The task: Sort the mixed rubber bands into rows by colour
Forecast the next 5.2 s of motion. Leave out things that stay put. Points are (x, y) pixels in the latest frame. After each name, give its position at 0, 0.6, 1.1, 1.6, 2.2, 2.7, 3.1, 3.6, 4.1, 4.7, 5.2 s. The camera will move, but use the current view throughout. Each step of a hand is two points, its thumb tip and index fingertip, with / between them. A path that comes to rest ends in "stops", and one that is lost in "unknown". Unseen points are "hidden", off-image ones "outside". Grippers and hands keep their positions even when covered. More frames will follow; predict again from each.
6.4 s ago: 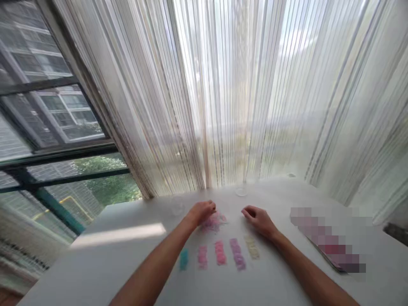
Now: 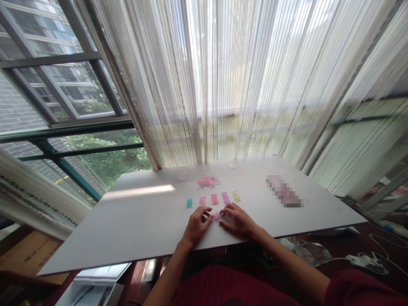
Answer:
teal rubber band: hidden hidden hidden hidden hidden hidden hidden (216, 215) (201, 210) (188, 207) (188, 207)
left hand: (212, 215)/(213, 211) (220, 223)/(220, 212) (219, 222)/(221, 215) (218, 221)/(218, 213) (219, 220)/(222, 217) (216, 218)/(219, 216) (216, 218)/(218, 217) (214, 217)/(217, 217) (201, 211)/(201, 212) (188, 207)/(188, 207) (188, 206)/(188, 207)
right hand: (221, 221)/(219, 216) (225, 215)/(223, 216) (226, 215)/(225, 216) (224, 212)/(225, 216) (223, 215)/(224, 218) (223, 216)/(224, 219) (222, 218)/(219, 213) (221, 217)/(220, 219) stops

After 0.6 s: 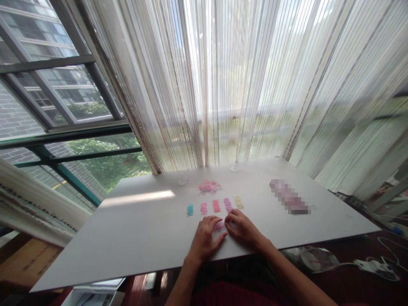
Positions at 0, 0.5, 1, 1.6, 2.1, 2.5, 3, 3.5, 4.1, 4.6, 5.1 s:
teal rubber band: hidden hidden hidden hidden hidden hidden (218, 225) (202, 219) (189, 215) stops
left hand: (222, 233)/(222, 221) (221, 232)/(223, 224) (220, 231)/(220, 222) (221, 230)/(224, 226) (218, 228)/(221, 226) (217, 228)/(220, 226) (216, 227)/(218, 226) (201, 220)/(202, 220) (188, 215)/(189, 215) stops

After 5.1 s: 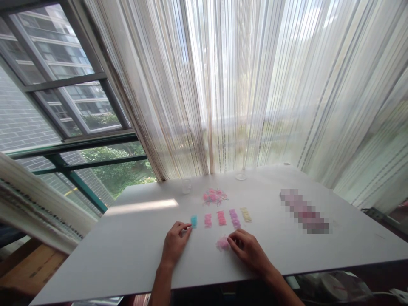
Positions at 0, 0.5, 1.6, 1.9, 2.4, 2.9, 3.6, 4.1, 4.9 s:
left hand: (192, 227)/(192, 226) (192, 227)/(191, 228) (222, 248)/(223, 239) (221, 246)/(223, 242) (223, 243)/(225, 236) (224, 243)/(226, 238) (222, 240)/(225, 241) stops

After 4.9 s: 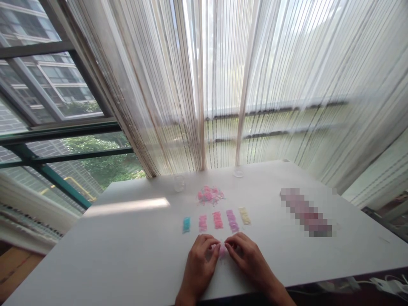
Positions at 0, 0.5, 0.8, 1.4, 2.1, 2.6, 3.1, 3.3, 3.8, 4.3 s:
yellow rubber band: (223, 243) (224, 242) (246, 219) (248, 219) hidden hidden hidden hidden hidden hidden
left hand: (218, 246)/(221, 247) (218, 247)/(221, 247) (217, 247)/(221, 246) (216, 246)/(220, 245) (218, 251)/(223, 243) (216, 249)/(220, 242) (215, 249)/(221, 244) (215, 249)/(221, 245) (219, 252)/(224, 247) (222, 256)/(227, 249)
right hand: (227, 245)/(225, 248) (229, 246)/(226, 249) (248, 223)/(247, 226) (250, 218)/(248, 221) (233, 241)/(227, 240) (232, 251)/(228, 254) (225, 264)/(228, 265) (228, 259)/(227, 264) (236, 258)/(235, 263) (235, 258)/(235, 261)

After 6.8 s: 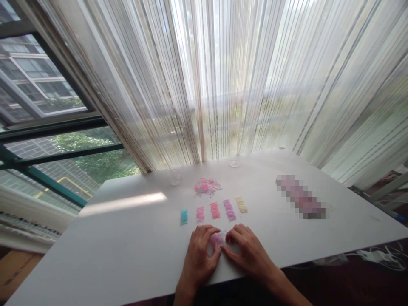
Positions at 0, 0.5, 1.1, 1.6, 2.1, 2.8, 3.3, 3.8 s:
yellow rubber band: hidden hidden hidden hidden (231, 233) (245, 208) hidden hidden
left hand: (213, 245)/(221, 233) (217, 240)/(220, 234) stops
right hand: (226, 245)/(227, 244) (229, 243)/(229, 246) (231, 241)/(231, 246) (228, 240)/(225, 236) (235, 230)/(233, 235) (248, 208)/(247, 209) (240, 222)/(237, 223) (224, 235)/(222, 235)

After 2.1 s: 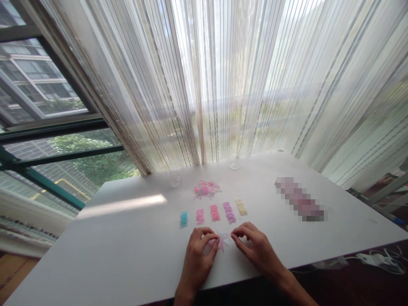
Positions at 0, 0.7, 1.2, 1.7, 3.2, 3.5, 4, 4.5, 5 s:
yellow rubber band: (231, 235) (244, 210) hidden hidden hidden hidden hidden hidden hidden
light pink rubber band: hidden hidden (215, 235) (219, 235) (217, 234) (214, 232) (199, 221) (197, 221) (195, 218)
left hand: (216, 240)/(219, 239) (216, 240)/(219, 239) (214, 238)/(216, 239) (216, 240)/(219, 240) (215, 238)/(216, 237) (212, 235)/(213, 235) (198, 222)/(199, 222) (197, 221)/(197, 221) (193, 220)/(194, 217)
right hand: (235, 232)/(233, 237) (248, 210)/(246, 211) (240, 224)/(237, 225) (224, 237)/(222, 237) (225, 234)/(224, 238) (225, 233)/(223, 235) (224, 234)/(223, 238) stops

